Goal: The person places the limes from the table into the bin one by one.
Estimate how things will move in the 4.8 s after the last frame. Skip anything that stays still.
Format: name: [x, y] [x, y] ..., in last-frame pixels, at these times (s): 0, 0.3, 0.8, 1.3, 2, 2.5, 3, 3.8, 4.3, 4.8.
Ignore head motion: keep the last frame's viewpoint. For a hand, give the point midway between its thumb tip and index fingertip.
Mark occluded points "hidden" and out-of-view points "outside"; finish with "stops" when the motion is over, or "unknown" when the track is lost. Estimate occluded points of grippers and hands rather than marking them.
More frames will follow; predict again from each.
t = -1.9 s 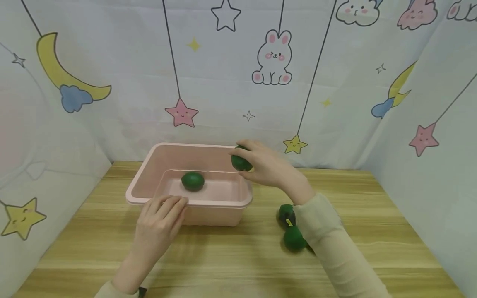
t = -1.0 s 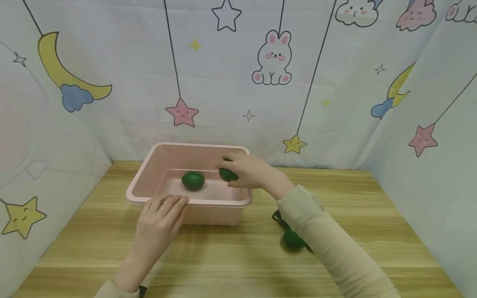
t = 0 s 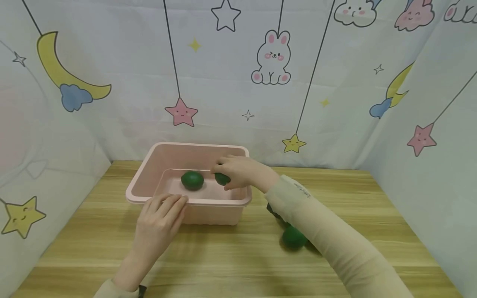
green lime: [223, 175] [222, 178] [221, 180] [223, 193] stops
right hand: [215, 181] [215, 183] [215, 181] [219, 177] [222, 174] [224, 171] [230, 171] [241, 177] [249, 184] [257, 191]

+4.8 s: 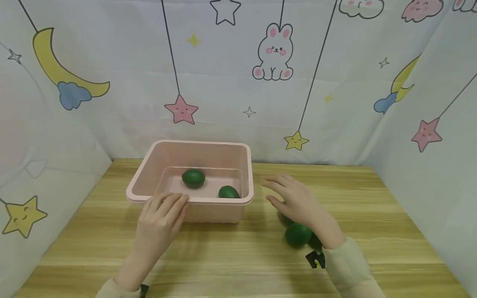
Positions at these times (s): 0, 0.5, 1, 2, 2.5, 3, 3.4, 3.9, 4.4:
right hand: [259, 190] [266, 196] [274, 205] [282, 228] [284, 234] stops

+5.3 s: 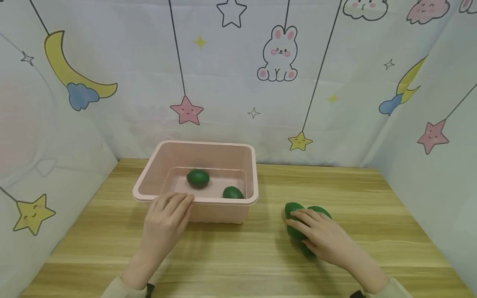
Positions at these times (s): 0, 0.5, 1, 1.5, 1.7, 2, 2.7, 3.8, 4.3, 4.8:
green lime: [297, 229] [296, 223] [295, 216] [296, 209] [295, 207] [295, 202] [292, 190] [273, 174] [266, 163] [256, 157]
right hand: [290, 230] [289, 225] [289, 218] [289, 212] [288, 209] [287, 204] [284, 194] [266, 178] [258, 165] [247, 158]

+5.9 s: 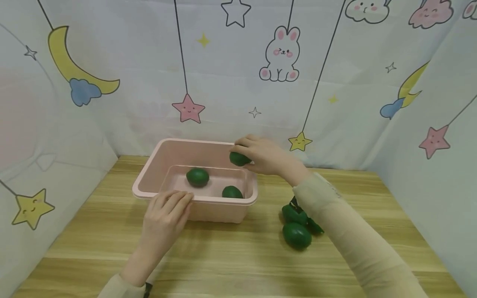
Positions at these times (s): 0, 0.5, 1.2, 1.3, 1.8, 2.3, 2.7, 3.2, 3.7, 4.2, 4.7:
green lime: [241, 156] [232, 159] [228, 160] [228, 160] [224, 161] [222, 161] [230, 179] stops
right hand: [232, 159] [225, 162] [223, 164] [223, 164] [220, 165] [218, 165] [219, 163] [222, 158] [227, 159] [231, 157] [238, 154]

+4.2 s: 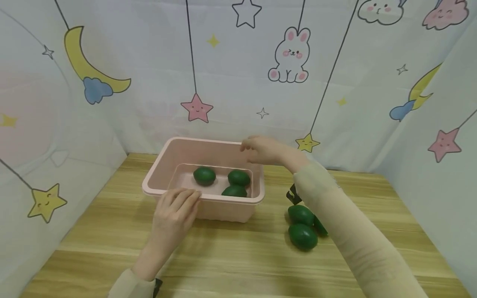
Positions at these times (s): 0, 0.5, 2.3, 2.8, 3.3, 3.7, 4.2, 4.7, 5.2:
right hand: [239, 157] [246, 154] [265, 175] [272, 187] [278, 195] [282, 203] [284, 213] [285, 219] [288, 223]

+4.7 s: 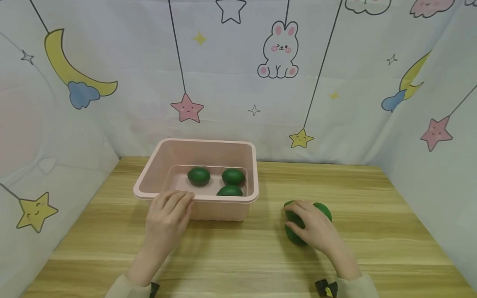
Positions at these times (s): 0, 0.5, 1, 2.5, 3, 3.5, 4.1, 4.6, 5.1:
green lime: [297, 233] [297, 233] [298, 231] [297, 232] [297, 232] [297, 232] [298, 229] [304, 226] [308, 219]
right hand: [280, 216] [284, 219] [283, 224] [284, 229] [284, 229] [284, 229] [286, 227] [291, 223] [296, 217]

